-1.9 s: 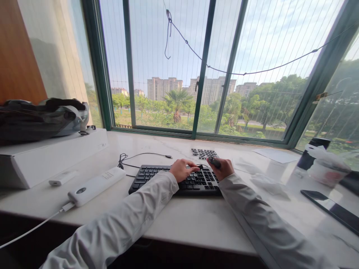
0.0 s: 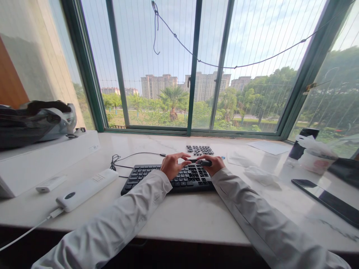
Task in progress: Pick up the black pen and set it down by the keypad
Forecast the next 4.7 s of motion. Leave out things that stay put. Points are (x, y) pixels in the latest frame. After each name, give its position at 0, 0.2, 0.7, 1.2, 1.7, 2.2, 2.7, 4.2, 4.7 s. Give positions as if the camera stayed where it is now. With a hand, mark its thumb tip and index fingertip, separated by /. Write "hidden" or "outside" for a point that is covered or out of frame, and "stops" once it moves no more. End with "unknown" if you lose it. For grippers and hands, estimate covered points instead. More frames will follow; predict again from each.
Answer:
black pen-shaped tool: (205, 163) (207, 160) (213, 153) stops
wide black keycap: (192, 161) (192, 160) (187, 157) (185, 151) (188, 151) stops
left hand: (191, 163)/(190, 156) (191, 165)/(191, 158) (185, 160)/(184, 156) (184, 153)/(183, 152) (188, 154)/(184, 149) stops
right hand: (199, 164)/(198, 161) (198, 161)/(199, 161) (212, 154)/(213, 155) (217, 160)/(218, 159) stops

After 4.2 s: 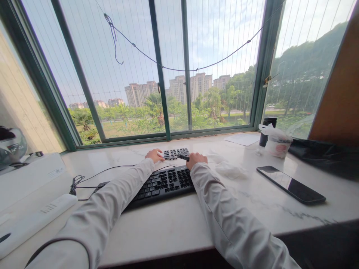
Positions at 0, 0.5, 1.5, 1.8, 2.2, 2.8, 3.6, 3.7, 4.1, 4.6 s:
black pen-shaped tool: (185, 158) (185, 157) (185, 157) (186, 156) (184, 149) (168, 162) (169, 163) (170, 163) (166, 163) (158, 171)
left hand: (165, 160)/(162, 154) (164, 161)/(162, 154) (158, 157)/(156, 152) (155, 163)/(153, 161) (152, 192)/(155, 186) (154, 195)/(157, 188) stops
right hand: (189, 162)/(190, 161) (188, 162)/(190, 161) (189, 162)/(191, 160) (189, 160)/(191, 160) (175, 150)/(178, 158) (157, 163)/(163, 171) (157, 166)/(162, 174) (158, 166)/(162, 173) (155, 166)/(159, 175) (145, 170)/(153, 183)

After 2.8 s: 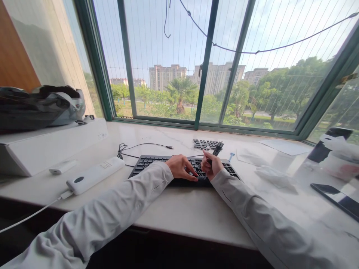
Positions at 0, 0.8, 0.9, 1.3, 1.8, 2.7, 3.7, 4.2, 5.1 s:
black pen-shaped tool: (216, 152) (215, 153) (215, 153) (213, 153) (209, 158) (217, 148) (209, 153) (224, 151) (222, 151)
small black keycap: hidden hidden hidden hidden hidden (196, 163) (196, 155) (200, 148) (196, 146)
left hand: (198, 180)/(198, 174) (198, 181)/(198, 176) (198, 181)/(197, 176) (198, 181)/(197, 176) (198, 181)/(196, 175) (197, 165)/(196, 162) (197, 156)/(197, 158) (200, 150)/(199, 149) (197, 150)/(198, 144)
right hand: (202, 149)/(208, 160) (201, 153)/(206, 162) (201, 153)/(206, 162) (198, 153)/(203, 162) (196, 155)/(200, 169) (206, 147)/(211, 159) (213, 156)/(213, 157) (229, 157)/(230, 155) (228, 157)/(228, 156)

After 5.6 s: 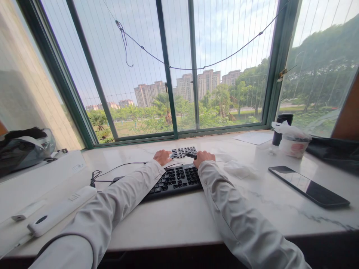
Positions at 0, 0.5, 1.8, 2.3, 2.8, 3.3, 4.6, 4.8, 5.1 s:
black pen-shaped tool: (192, 155) (192, 156) (192, 156) (188, 152) (192, 153) (191, 160) (178, 156) (180, 157) (185, 159)
left hand: (172, 159)/(172, 154) (173, 159)/(172, 155) (166, 158)/(164, 154) (147, 161)/(146, 165) (147, 167)/(142, 168) (133, 172)/(123, 173) (159, 173)/(162, 172) (158, 173)/(161, 172) (157, 172)/(159, 171)
right hand: (197, 160)/(198, 159) (196, 160)/(198, 159) (197, 160)/(199, 159) (193, 153)/(196, 155) (198, 155)/(204, 157) (197, 163)/(203, 162) (185, 157)/(189, 156) (187, 159)/(189, 156) (191, 160)/(194, 156)

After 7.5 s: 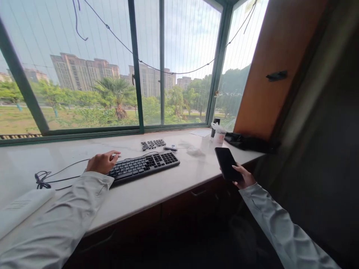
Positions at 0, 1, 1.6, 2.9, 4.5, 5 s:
black smartphone: hidden (223, 191) (219, 192) (224, 196) hidden (219, 153)

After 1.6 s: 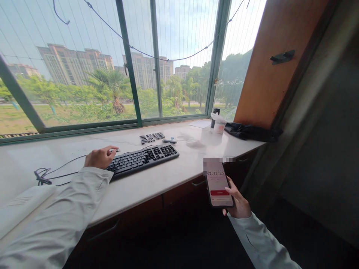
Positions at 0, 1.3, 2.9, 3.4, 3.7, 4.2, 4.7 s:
black smartphone: (218, 182) (222, 187) hidden (218, 144) (214, 144) stops
right hand: (226, 188)/(223, 175) (230, 180)/(215, 176) unknown

